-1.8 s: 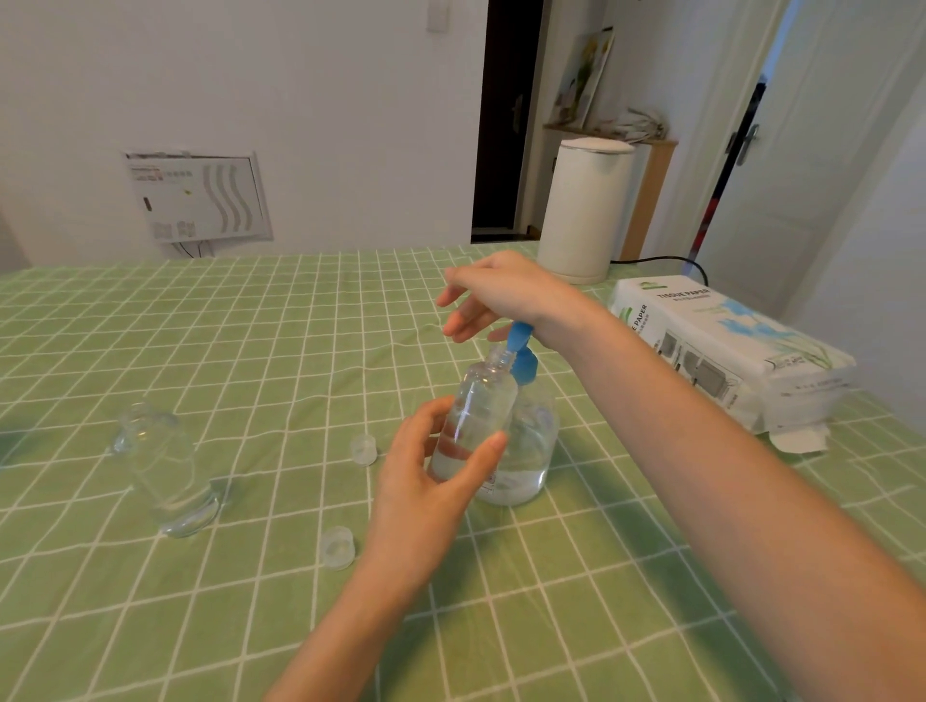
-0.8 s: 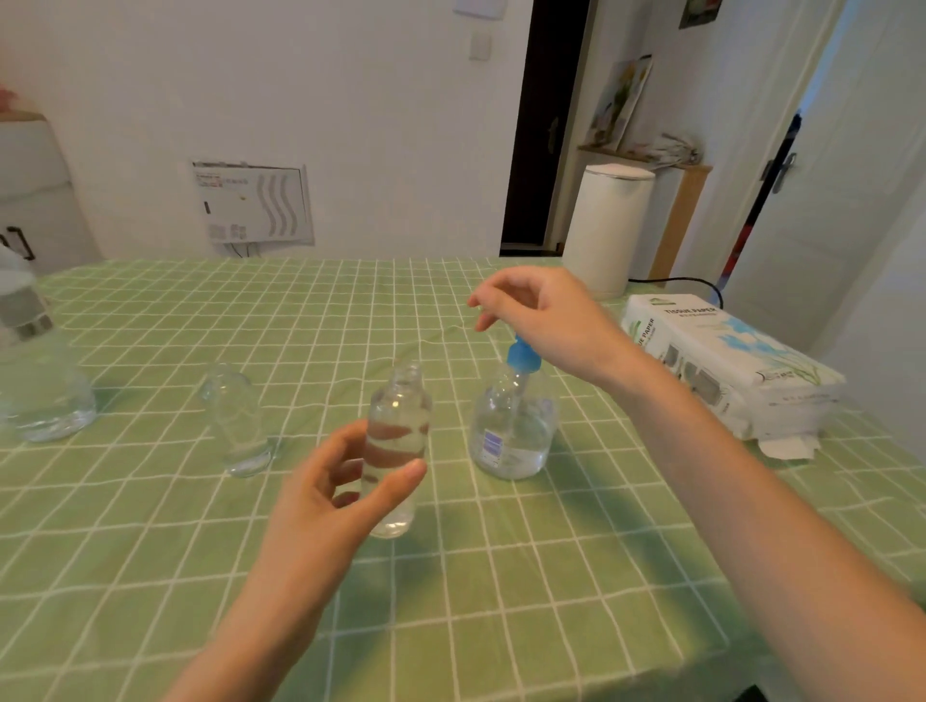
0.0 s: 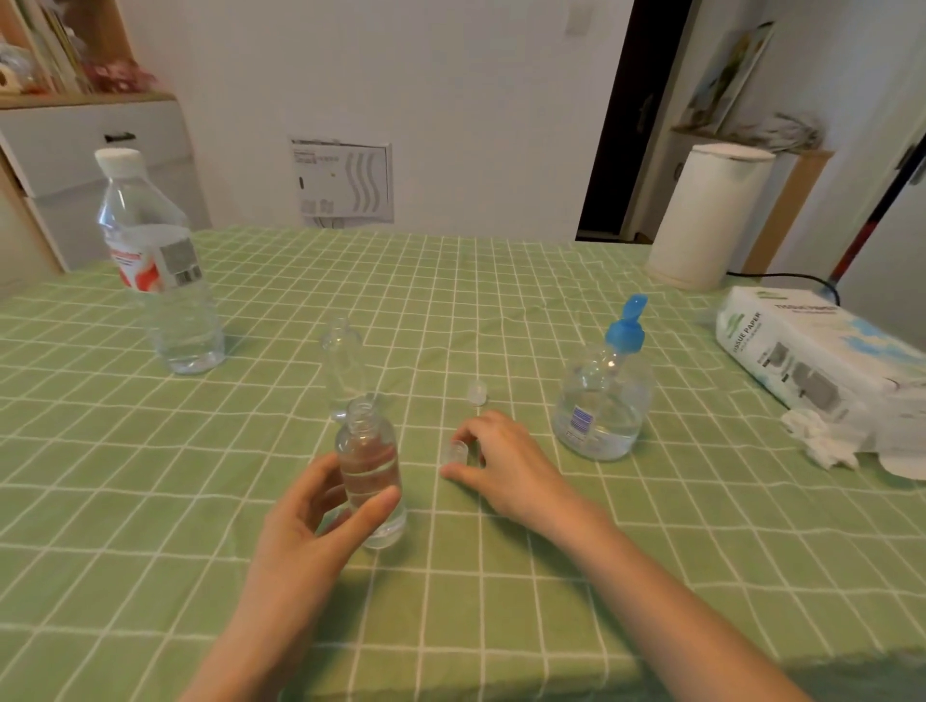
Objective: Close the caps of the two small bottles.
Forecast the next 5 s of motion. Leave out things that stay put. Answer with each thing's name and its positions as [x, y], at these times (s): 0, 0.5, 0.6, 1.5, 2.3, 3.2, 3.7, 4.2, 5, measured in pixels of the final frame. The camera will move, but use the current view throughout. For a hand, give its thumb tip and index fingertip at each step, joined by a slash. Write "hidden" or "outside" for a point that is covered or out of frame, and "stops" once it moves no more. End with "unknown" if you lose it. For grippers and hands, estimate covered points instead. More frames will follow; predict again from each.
small clear plastic bottle: [372, 478] [374, 483] [378, 487] [408, 498] [400, 495] [393, 483] [407, 487] stops
small translucent bottle cap: [457, 453] [438, 411] [437, 415] [443, 413] [434, 406] [422, 397] [432, 398] [440, 401] [436, 406]
left hand: [398, 510]/[390, 455] [415, 509]/[411, 459] [422, 514]/[417, 459] [444, 515]/[438, 460] [436, 513]/[442, 461] [430, 499]/[433, 448] [439, 503]/[441, 451] [447, 507]/[452, 457] [446, 510]/[450, 456]
right hand: [434, 464]/[446, 435] [424, 432]/[406, 386] [424, 436]/[421, 400] [446, 426]/[418, 398] [435, 415]/[403, 387] [427, 406]/[398, 365] [411, 413]/[401, 391] [401, 423]/[435, 398] [404, 427]/[414, 387]

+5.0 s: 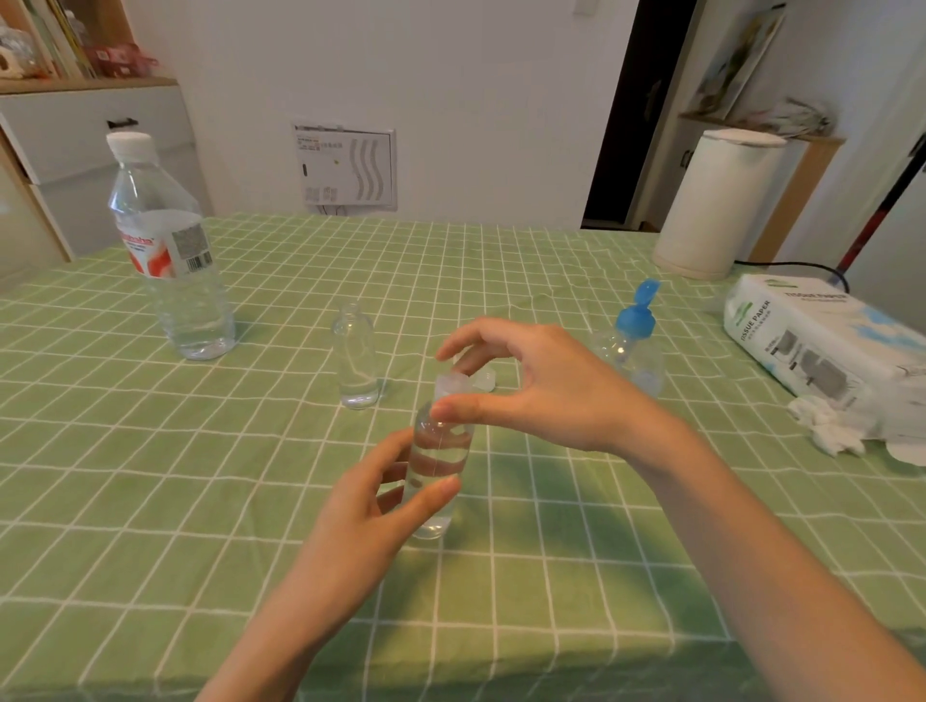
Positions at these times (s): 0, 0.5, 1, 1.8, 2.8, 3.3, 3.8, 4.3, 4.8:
small clear plastic bottle: [437, 463] [439, 465] [423, 422] [422, 386] [404, 385] stops
small clear plastic bottle: [356, 355] [356, 355] [356, 355] [356, 355] [355, 354] [359, 458] [395, 495] [400, 495] [400, 485]
small translucent bottle cap: [453, 388] [455, 391] [431, 361] [425, 342] stops
small translucent bottle cap: [485, 379] [485, 379] [485, 379] [485, 379] [479, 400] [441, 412] [415, 419] [412, 429] [412, 422]
left hand: [461, 491]/[463, 439] [463, 494]/[466, 442] [454, 448]/[442, 410] [451, 418]/[438, 381] [385, 365]/[366, 352] [401, 498]/[393, 453] [442, 543]/[430, 489] [452, 521]/[435, 481] [440, 527]/[436, 479]
right hand: [421, 409]/[428, 371] [428, 412]/[424, 386] [420, 385]/[416, 335] [472, 388]/[494, 352] [467, 412]/[473, 398] [434, 431]/[418, 391] [427, 429]/[399, 390] [425, 436]/[385, 404] [412, 435]/[381, 381]

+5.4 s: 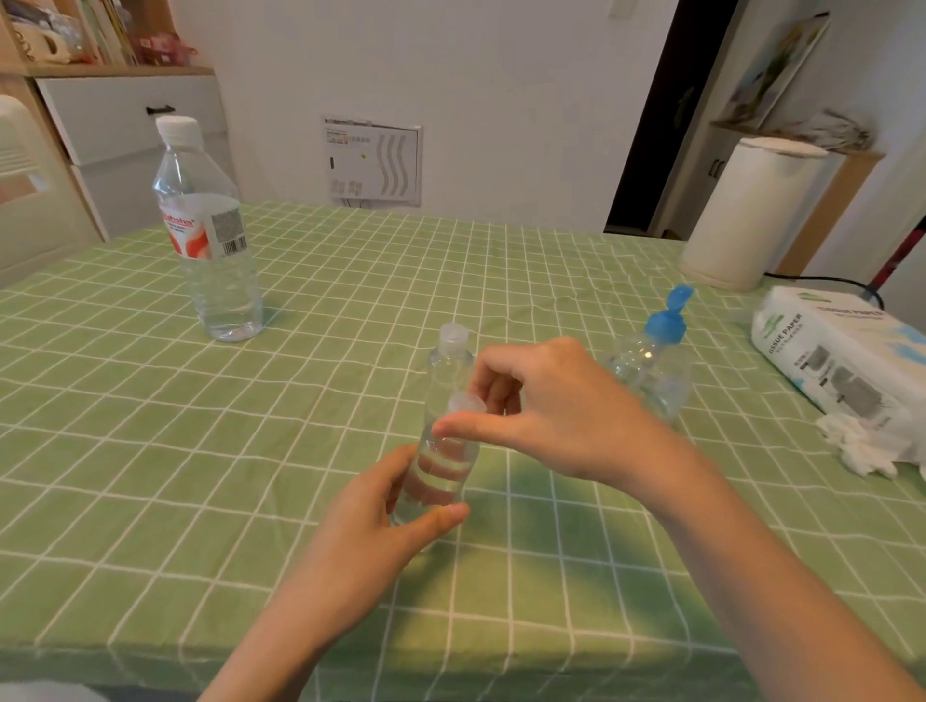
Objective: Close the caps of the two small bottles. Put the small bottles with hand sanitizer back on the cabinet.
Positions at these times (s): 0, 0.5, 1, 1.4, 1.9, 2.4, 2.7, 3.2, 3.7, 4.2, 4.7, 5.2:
small clear plastic bottle: [447, 375] [447, 375] [447, 375] [447, 375] [447, 375] [447, 375] [447, 375] [432, 397] [421, 331] [504, 199] [643, 377] [622, 354]
small clear plastic bottle: [437, 473] [429, 475] [433, 472] [434, 470] [437, 470] [427, 460] [401, 463] [376, 436] [365, 352] [360, 248] [327, 351] [295, 419]
small translucent bottle cap: [454, 337] [454, 337] [454, 337] [454, 337] [454, 337] [454, 337] [454, 337] [453, 338] [453, 320] [528, 242] [641, 365] [596, 355]
small translucent bottle cap: [464, 408] [452, 409] [458, 408] [456, 405] [456, 407] [448, 388] [404, 384] [371, 361] [357, 308] [350, 276] [307, 372] [259, 415]
left hand: [468, 513]/[464, 475] [467, 520]/[464, 473] [467, 514]/[464, 473] [470, 517]/[465, 476] [484, 516]/[466, 475] [468, 498]/[451, 468] [445, 487]/[434, 445] [413, 444]/[407, 406] [389, 371]/[392, 351] [380, 303]/[394, 327] [352, 413]/[366, 435] [316, 470]/[327, 478]
right hand: [426, 427]/[460, 408] [419, 426]/[412, 373] [429, 428]/[438, 409] [424, 427]/[447, 405] [406, 435]/[443, 413] [413, 414]/[427, 393] [436, 386]/[467, 332] [414, 389]/[429, 364] [422, 366]/[429, 348] [501, 282]/[497, 299] [611, 415]/[586, 438] [571, 411]/[549, 428]

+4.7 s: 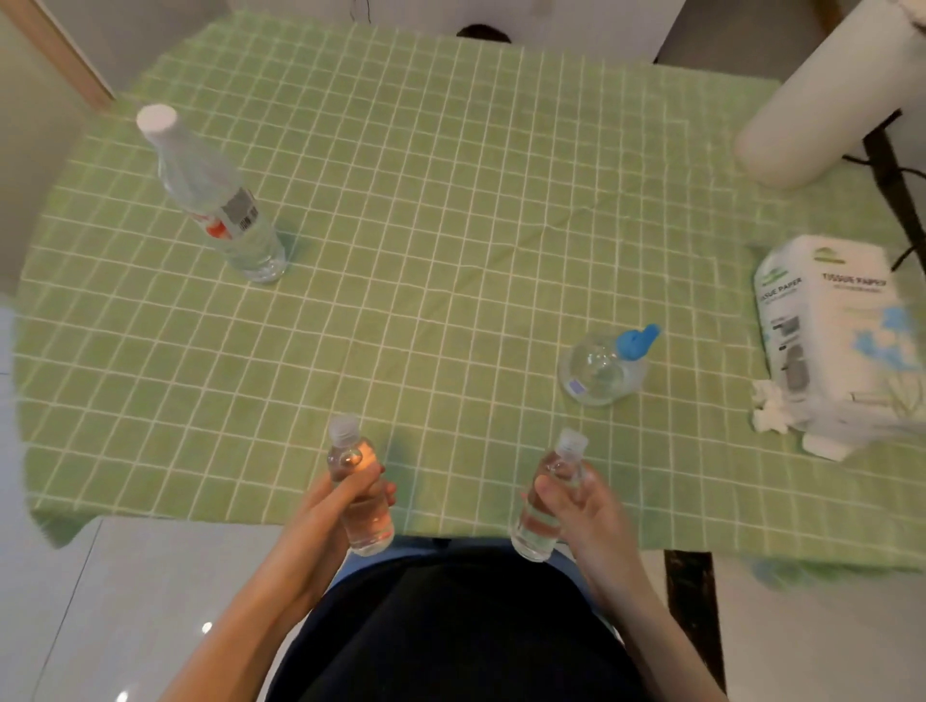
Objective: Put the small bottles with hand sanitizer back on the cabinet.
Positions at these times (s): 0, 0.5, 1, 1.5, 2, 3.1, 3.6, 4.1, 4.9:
small clear plastic bottle: [547, 505] [533, 501] [441, 516] [75, 628] outside outside outside outside outside
small clear plastic bottle: [360, 494] [347, 530] [268, 590] outside outside outside outside outside outside
small translucent bottle cap: [572, 444] [543, 436] [442, 445] [102, 531] outside outside outside outside outside
small translucent bottle cap: [344, 430] [320, 464] [220, 534] outside outside outside outside outside outside
left hand: [377, 476]/[387, 461] [360, 507]/[366, 491] [275, 563]/[287, 542] outside outside outside outside outside outside
right hand: [537, 488]/[530, 465] [513, 481]/[505, 463] [430, 496]/[428, 479] [144, 572]/[147, 544] outside outside outside outside outside

